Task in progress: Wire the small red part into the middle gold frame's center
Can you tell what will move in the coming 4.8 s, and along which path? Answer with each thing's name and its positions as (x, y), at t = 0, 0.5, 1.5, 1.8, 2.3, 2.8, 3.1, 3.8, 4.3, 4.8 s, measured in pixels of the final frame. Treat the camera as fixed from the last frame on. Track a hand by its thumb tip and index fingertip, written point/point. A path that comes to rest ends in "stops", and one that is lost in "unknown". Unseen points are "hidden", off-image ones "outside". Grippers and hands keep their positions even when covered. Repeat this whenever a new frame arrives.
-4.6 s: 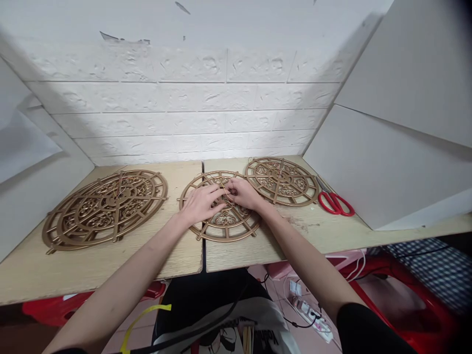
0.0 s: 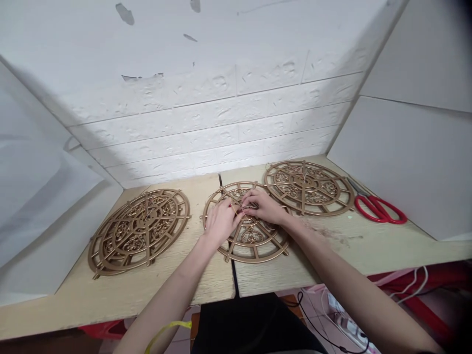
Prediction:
thin gold wire: (238, 209) (242, 213) (252, 219) (243, 215) (242, 195) (251, 188) (255, 190) (243, 207) (249, 193) (259, 186)
left hand: (243, 212)/(239, 211) (240, 207)/(242, 206) (243, 212)/(247, 207) (241, 210)/(244, 210) (239, 204)/(238, 205) (237, 204)/(236, 204) (240, 205)/(239, 205) stops
right hand: (243, 211)/(243, 209) (243, 209)/(243, 210) (242, 211)/(243, 204) (243, 212)/(242, 208) (246, 203)/(246, 202) (253, 197)/(251, 195) (258, 192)/(257, 187) (249, 210)/(247, 212) (249, 197)/(250, 199) (263, 184)/(262, 182)

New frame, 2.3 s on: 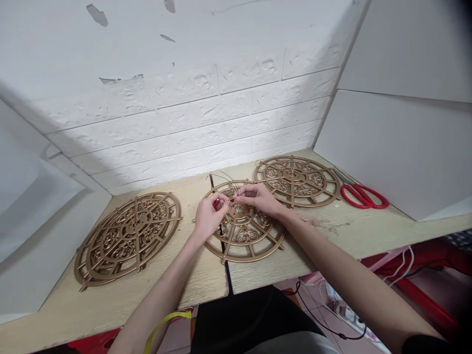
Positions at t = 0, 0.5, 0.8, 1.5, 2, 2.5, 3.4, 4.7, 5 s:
thin gold wire: (232, 193) (240, 185) (244, 186) (234, 204) (238, 190) (247, 182) (247, 188) (244, 184) (245, 182)
right hand: (235, 200)/(236, 199) (241, 194)/(240, 192) (246, 188)/(245, 184) (240, 207)/(238, 209) (238, 194)/(239, 196) (250, 180)/(249, 178) (259, 172)/(258, 172) (247, 174)/(249, 175) (247, 175)/(250, 176)

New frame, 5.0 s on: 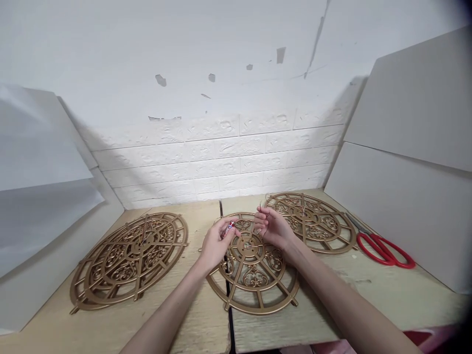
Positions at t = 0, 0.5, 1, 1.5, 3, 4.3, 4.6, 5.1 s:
thin gold wire: (257, 216) (241, 228) (238, 234) (238, 232) stops
left hand: (237, 227)/(238, 220) (240, 229)/(240, 222) (238, 228)/(235, 230) (236, 227)/(235, 232) (237, 227)/(237, 232) stops
right hand: (259, 209)/(262, 210) (242, 219)/(243, 225) (236, 228)/(237, 232) (237, 227)/(239, 231) (236, 227)/(238, 231) (238, 226)/(239, 228) stops

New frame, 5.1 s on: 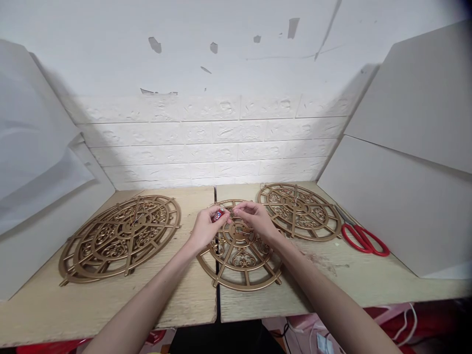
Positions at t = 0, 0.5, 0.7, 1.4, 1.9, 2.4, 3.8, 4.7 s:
small red tube-shaped part: (218, 214) (228, 214) (229, 214) (225, 233) (225, 235) (227, 233) (220, 220) (221, 219)
left hand: (232, 213)/(231, 215) (228, 211)/(234, 208) (232, 214)/(235, 211) (236, 216)/(235, 208) (236, 218)/(236, 208) (236, 218)/(236, 209) (216, 207)/(213, 204) (215, 207)/(214, 206)
right hand: (233, 210)/(234, 211) (237, 207)/(235, 208) (236, 208)/(235, 209) (237, 207)/(237, 207) (237, 207)/(236, 207) (238, 206)/(236, 207) (226, 234)/(225, 234) (230, 231)/(228, 230)

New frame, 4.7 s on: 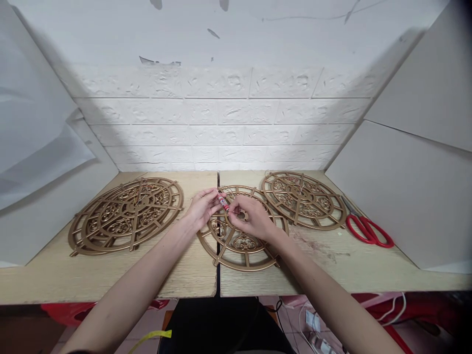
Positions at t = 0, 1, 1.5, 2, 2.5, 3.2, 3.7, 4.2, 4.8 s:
right hand: (233, 215)/(230, 213) (232, 220)/(225, 217) (233, 220)/(225, 217) (233, 221)/(225, 219) (234, 219)/(226, 217) (235, 219)/(225, 216) (233, 222)/(225, 220) (232, 220)/(224, 219) (227, 221)/(220, 218)

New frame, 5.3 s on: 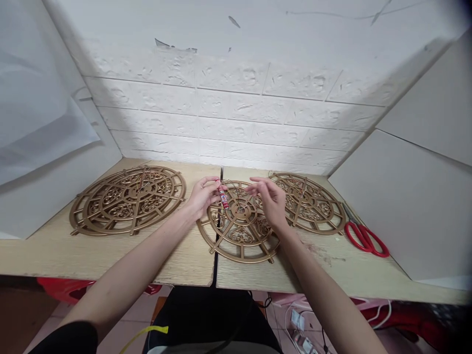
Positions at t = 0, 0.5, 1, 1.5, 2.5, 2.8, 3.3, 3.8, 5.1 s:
small red tube-shaped part: (223, 197) (209, 192) (210, 192) (211, 194) (215, 196) (212, 195) (213, 196) (213, 195) (211, 186)
thin gold wire: (238, 192) (234, 188) (240, 186) (234, 187) (240, 182) (244, 183) (242, 185) (245, 182) (247, 183)
left hand: (222, 183)/(218, 179) (215, 178)/(211, 171) (215, 179)/(213, 176) (217, 181)/(215, 177) (222, 184)/(220, 180) (221, 182)/(219, 179) (219, 182)/(218, 179) (219, 183)/(219, 179) (217, 176)/(215, 172)
right hand: (258, 183)/(250, 180) (292, 167)/(272, 172) (252, 199)/(247, 205) (238, 208)/(239, 209) (240, 208)/(240, 208) (243, 200)/(243, 202) (246, 192)/(248, 196) (261, 184)/(261, 185) (279, 175)/(280, 177)

